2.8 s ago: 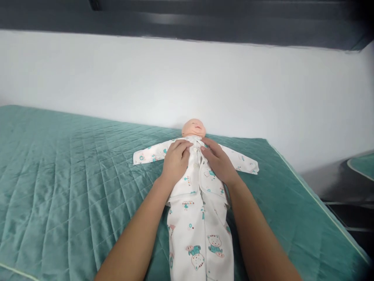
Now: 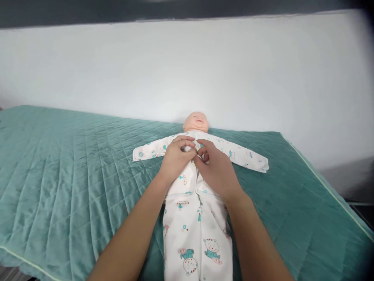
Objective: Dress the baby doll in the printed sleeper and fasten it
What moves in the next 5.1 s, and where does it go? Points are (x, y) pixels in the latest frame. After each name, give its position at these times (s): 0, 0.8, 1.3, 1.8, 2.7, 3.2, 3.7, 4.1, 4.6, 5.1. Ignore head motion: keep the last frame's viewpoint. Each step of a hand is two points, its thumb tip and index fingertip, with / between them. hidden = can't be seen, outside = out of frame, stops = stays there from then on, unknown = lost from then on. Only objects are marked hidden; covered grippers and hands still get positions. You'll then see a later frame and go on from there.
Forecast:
left hand: (192, 151)/(197, 149) (193, 150)/(199, 148) (193, 151)/(197, 143) (188, 149)/(191, 149) (203, 164)/(198, 164) (201, 164)/(196, 165) (201, 166)/(196, 162) (202, 166)/(197, 163) (201, 167)/(196, 163) (194, 168)/(195, 165)
right hand: (198, 157)/(194, 142) (201, 152)/(201, 149) (201, 153)/(201, 147) (198, 158)/(208, 162) (202, 167)/(204, 163) (202, 170)/(201, 163) (197, 174)/(199, 165) (195, 175)/(199, 167) (193, 176)/(196, 166) (203, 165)/(202, 162)

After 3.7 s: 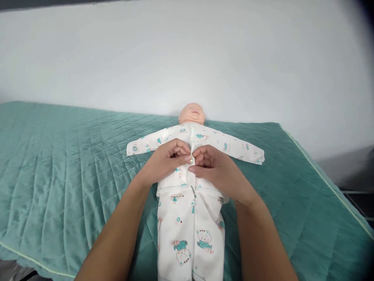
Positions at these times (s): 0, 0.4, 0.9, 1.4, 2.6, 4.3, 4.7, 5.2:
left hand: (194, 157)/(189, 154) (195, 158)/(190, 155) (194, 159)/(189, 156) (187, 160)/(189, 157) (190, 152)/(184, 162) (193, 131)/(198, 121) (192, 132)/(194, 124) (191, 133)/(193, 122)
right hand: (190, 166)/(192, 157) (188, 167)/(192, 159) (186, 168)/(189, 158) (195, 157)/(195, 154) (199, 150)/(199, 150) unknown

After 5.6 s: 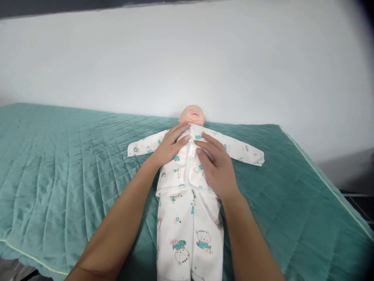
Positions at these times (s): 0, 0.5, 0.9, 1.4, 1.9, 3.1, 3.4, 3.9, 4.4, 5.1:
white printed baby sleeper: (191, 183) (191, 183) (191, 183) (191, 183) (191, 183) (190, 187) (191, 197) stops
left hand: (190, 136)/(193, 126) (191, 137)/(193, 126) (191, 139)/(194, 126) (185, 137)/(187, 128) (166, 170)/(168, 163) (154, 261)/(159, 256) outside outside outside outside
right hand: (199, 150)/(194, 142) (195, 153)/(190, 143) (197, 152)/(189, 146) (195, 157)/(185, 149) (191, 167)/(184, 154) outside outside outside outside outside

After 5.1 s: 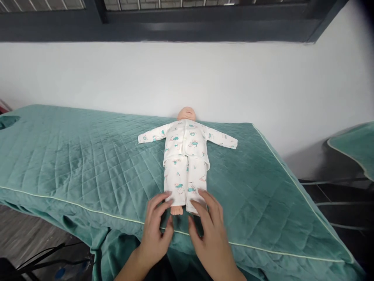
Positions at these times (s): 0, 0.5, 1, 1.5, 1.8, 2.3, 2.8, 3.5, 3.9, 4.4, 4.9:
left hand: (168, 215)/(173, 201) (168, 205)/(169, 205) (161, 212)/(164, 212) (173, 211)/(172, 204) (172, 212)/(169, 212) (164, 211)/(162, 205) (147, 143)/(142, 134) (141, 140)/(140, 133) (144, 140)/(143, 132) (140, 133)/(139, 129) (140, 134)/(141, 130)
right hand: (195, 215)/(191, 202) (186, 202)/(182, 202) (190, 209)/(186, 210) (187, 210)/(182, 211) (187, 213)/(180, 212) (189, 212)/(186, 204) (219, 149)/(228, 142) (229, 144)/(235, 140) (227, 144)/(232, 140) (226, 143)/(235, 138) (231, 142)/(235, 140)

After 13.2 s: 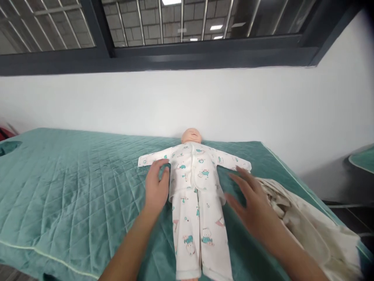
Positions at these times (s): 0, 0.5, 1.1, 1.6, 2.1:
left hand: (166, 167)/(169, 161) (192, 146)/(195, 142) stops
right hand: (228, 190)/(227, 173) (200, 149)/(198, 146) (197, 150)/(194, 146) stops

